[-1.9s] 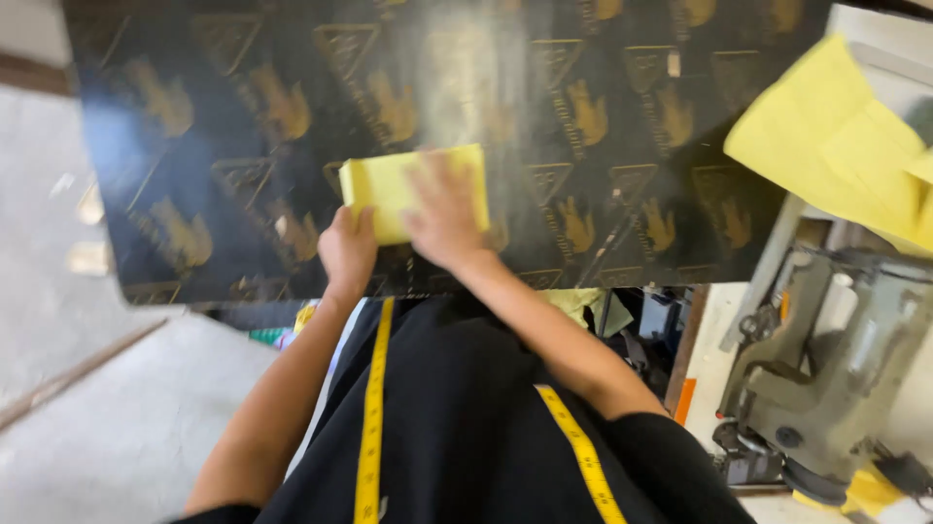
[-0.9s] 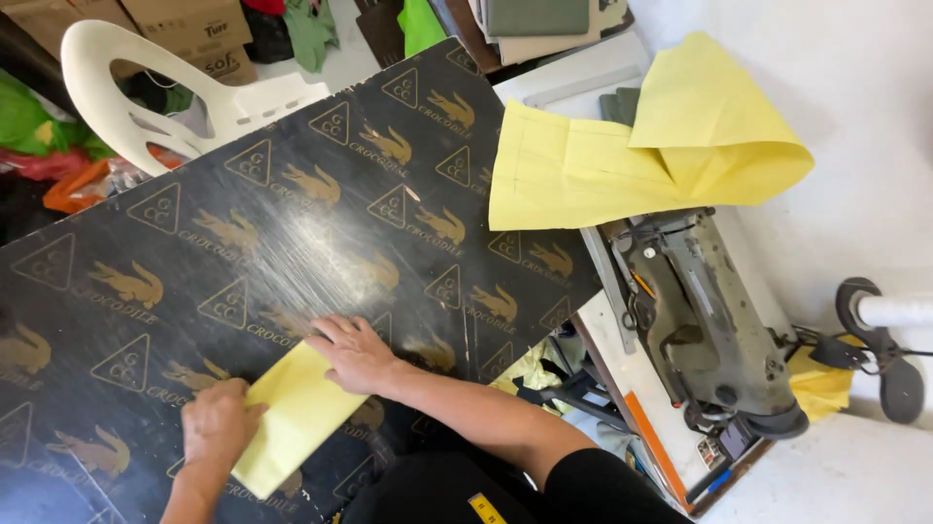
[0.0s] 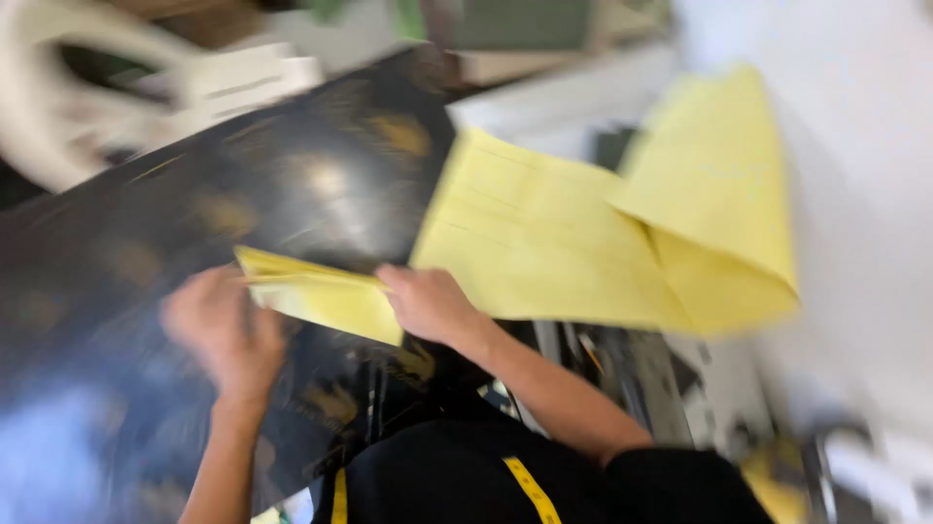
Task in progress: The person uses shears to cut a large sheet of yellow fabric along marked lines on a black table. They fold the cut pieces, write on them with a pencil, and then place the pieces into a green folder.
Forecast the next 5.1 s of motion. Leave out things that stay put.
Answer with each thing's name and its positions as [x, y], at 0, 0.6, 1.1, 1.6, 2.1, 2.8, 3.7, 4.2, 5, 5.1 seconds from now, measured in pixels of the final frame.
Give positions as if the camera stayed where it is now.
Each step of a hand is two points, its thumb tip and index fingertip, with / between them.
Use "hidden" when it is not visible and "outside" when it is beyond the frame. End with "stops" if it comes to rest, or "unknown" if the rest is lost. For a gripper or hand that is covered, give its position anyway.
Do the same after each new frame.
small folded yellow sheet: [324, 295] outside outside outside outside stops
large yellow trouser pattern sheet: [620, 226] [620, 226] [620, 226] [620, 226] [517, 279] [240, 401] [220, 420] [235, 421] [236, 440] [236, 442]
metal tailor's shears: [580, 385] [580, 385] [580, 385] [580, 385] [580, 385] [580, 385] [581, 375] outside outside outside
left hand: [255, 290]/[260, 285] [380, 398]/[374, 374] [362, 404]/[357, 379] [392, 366]/[377, 347] [364, 271]/[357, 256] outside [224, 454]/[199, 431] [202, 438]/[178, 414] unknown
right hand: [386, 287]/[381, 284] outside outside outside [591, 449]/[579, 403] [302, 422]/[325, 439] [584, 393]/[585, 386] outside outside outside

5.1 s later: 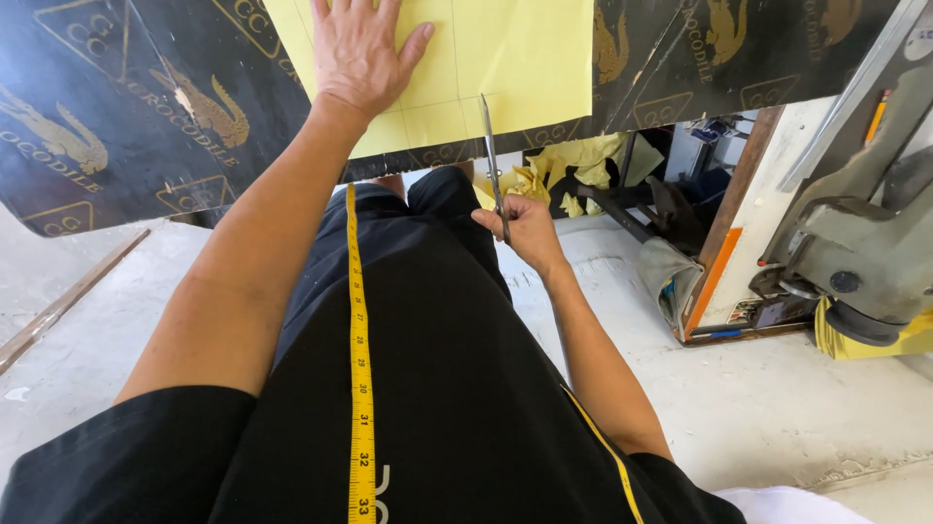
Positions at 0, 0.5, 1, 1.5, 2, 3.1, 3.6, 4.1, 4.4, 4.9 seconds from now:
large yellow trouser pattern sheet: [449, 51] [447, 67] [432, 59] [426, 52] [424, 46] [405, 17] [404, 2] outside [401, 16] outside
metal tailor's shears: [494, 172] [493, 167] [486, 150] [482, 124] [480, 97] [477, 12] outside outside outside [489, 101]
right hand: [473, 214]/[517, 228] [468, 206]/[498, 231] [459, 187]/[493, 214] [453, 163]/[488, 192] [448, 139]/[484, 173] [441, 51]/[466, 91] outside/[471, 47] outside/[471, 2] outside/[471, 1] [453, 137]/[476, 161]

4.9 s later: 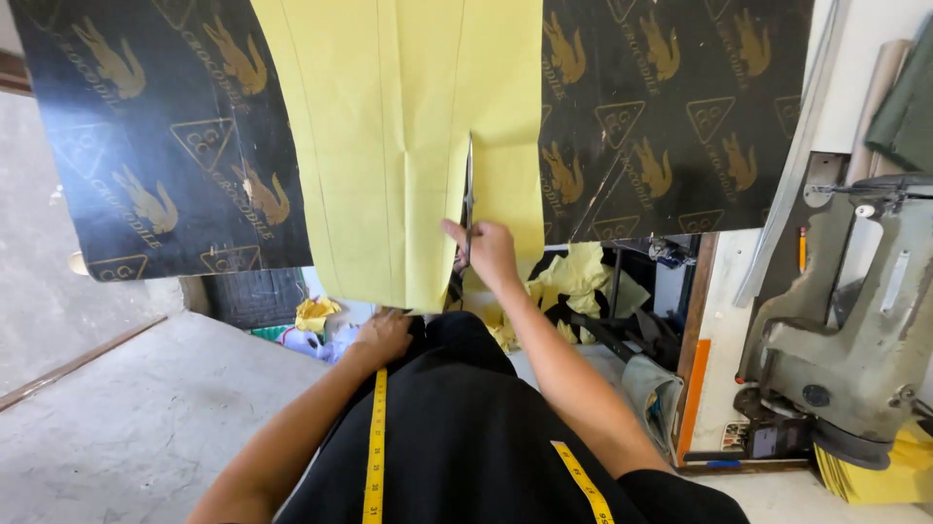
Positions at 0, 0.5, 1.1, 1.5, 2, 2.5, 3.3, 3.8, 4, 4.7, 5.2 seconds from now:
large yellow trouser pattern sheet: [408, 146] [403, 127] [401, 151] [392, 132] [389, 117] [392, 91] [393, 107] [393, 107] [396, 105] [394, 84] [393, 80]
metal tailor's shears: [468, 201] [462, 225] [458, 160] [459, 130] [463, 91] [468, 52] [474, 67] [479, 33] [480, 22] outside outside
left hand: [412, 339]/[411, 325] [400, 174]/[398, 143] [441, 51]/[429, 6] [441, 46]/[432, 1] [439, 44]/outside [438, 45]/outside [440, 103]/[433, 60] [436, 105]/[432, 62] [434, 65]/[428, 36] outside outside
right hand: [440, 227]/[458, 249] [438, 249]/[457, 272] [427, 174]/[450, 200] [429, 149]/[451, 179] [430, 111]/[458, 143] [434, 69]/[456, 104] [440, 77]/[458, 113] [443, 44]/[463, 80] [444, 33]/[465, 69] outside/[479, 15] outside

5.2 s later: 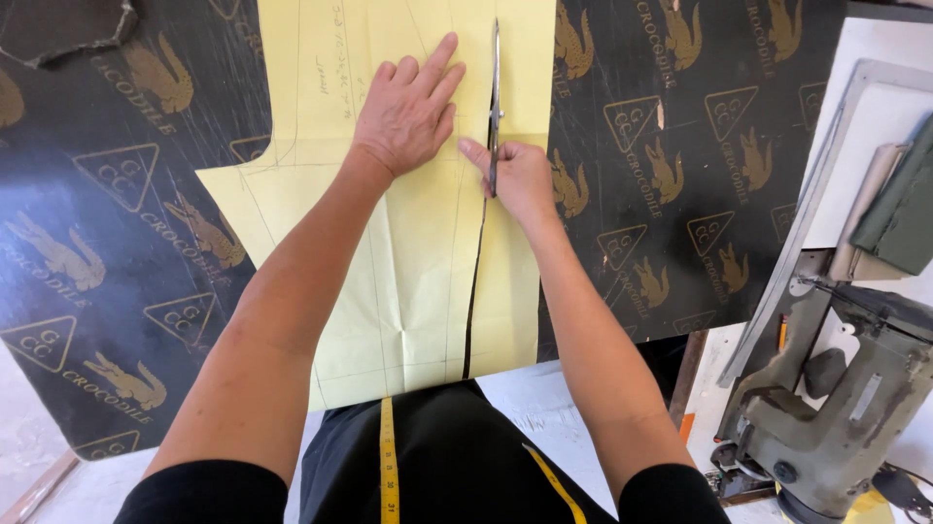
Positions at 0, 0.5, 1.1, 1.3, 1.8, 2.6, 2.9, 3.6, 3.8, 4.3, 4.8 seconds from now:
large yellow trouser pattern sheet: [386, 196] [391, 193] [375, 193] [375, 193] [375, 193] [375, 193] [375, 193] [375, 193] [385, 211] [341, 239] [317, 269]
metal tailor's shears: [494, 112] [501, 81] [503, 66] [426, 161] [422, 181] [422, 181] [422, 181] [422, 181] [403, 174] [472, 181] [478, 280]
yellow offcut strip: hidden hidden [527, 214] [536, 154] [559, 408] outside outside [262, 433] [327, 434] hidden hidden
left hand: [454, 105]/[455, 68] [457, 107]/[460, 67] [514, 306]/[516, 264] [520, 321]/[521, 300] [532, 381]/[507, 341] outside outside [283, 417]/[279, 411] [334, 427]/[330, 432] [334, 422]/[363, 378] outside
right hand: [460, 143]/[493, 181] [464, 110]/[500, 147] [470, 105]/[498, 137] [422, 224]/[456, 225] [527, 406]/[519, 349] outside/[605, 499] outside [363, 468]/[358, 408] [407, 303]/[383, 253] [446, 252]/[456, 203] [472, 310]/[472, 289]

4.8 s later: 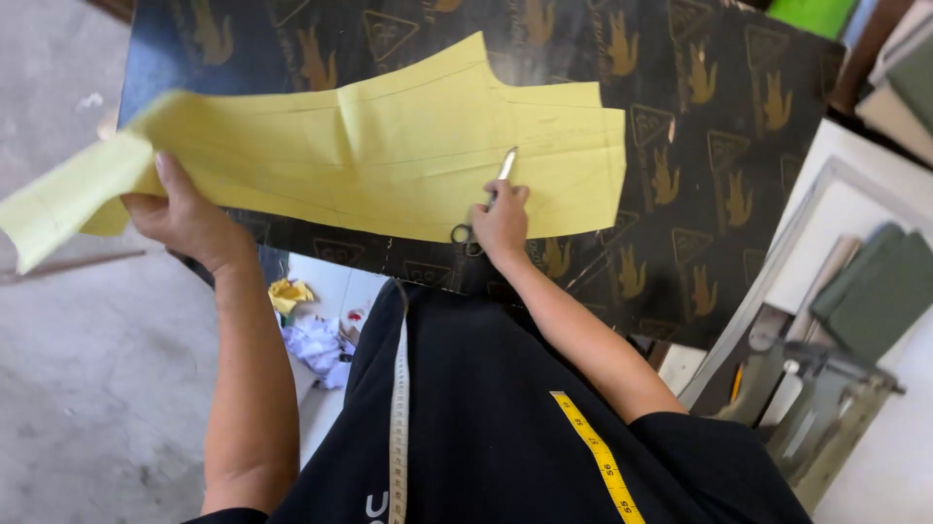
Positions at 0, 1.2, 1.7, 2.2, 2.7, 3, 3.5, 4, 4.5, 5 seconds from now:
large yellow trouser pattern sheet: [364, 153] [469, 191] [478, 194] [476, 176] [490, 192] [490, 194] [484, 200] [492, 194] [545, 168] [494, 199]
metal tailor's shears: [491, 196] [659, 262] stops
left hand: [171, 143]/[163, 154] [533, 249]/[518, 227] [376, 167]/[352, 137] [453, 207]/[448, 177] [511, 266]/[519, 242] [496, 213]/[503, 182] [493, 214]/[500, 182] [513, 119]/[505, 78] [545, 141]/[555, 132] [448, 189]/[447, 192]
right hand: [479, 212]/[485, 193] [638, 220]/[659, 197] [501, 215]/[512, 177] [436, 201]/[456, 166] [526, 245]/[524, 259] [533, 251]/[540, 253] [530, 201]/[567, 181] [511, 224]/[542, 198] [603, 168]/[643, 148] [538, 237]/[543, 227]

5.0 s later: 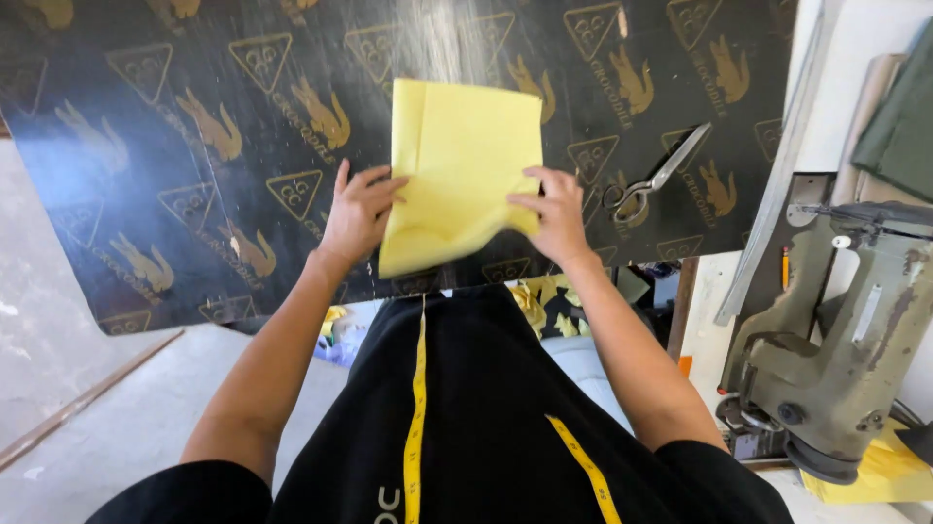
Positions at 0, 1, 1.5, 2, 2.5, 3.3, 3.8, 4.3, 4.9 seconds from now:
large yellow trouser pattern sheet: [461, 172] [480, 162] [476, 156] [468, 154] [523, 126] [479, 112] [519, 152] [484, 144] [514, 147]
orange pencil: [786, 268] [786, 268] [786, 268] [786, 268] [786, 268] [786, 268] [746, 326] [702, 389] [669, 289]
left hand: [397, 201]/[398, 203] [480, 228]/[478, 209] [435, 144]/[438, 171] [452, 185]/[450, 141] [499, 150]/[481, 105] [477, 160]/[438, 117] [508, 195]/[469, 148] [459, 172]/[421, 143] [483, 153]/[452, 131]
right hand: [510, 210]/[511, 199] [480, 214]/[480, 218] [444, 167]/[446, 130] [479, 159]/[501, 119] [599, 360]/[613, 348] [691, 392]/[695, 385] [766, 272]/[778, 263] [713, 392]/[709, 385] [664, 280]/[668, 269]

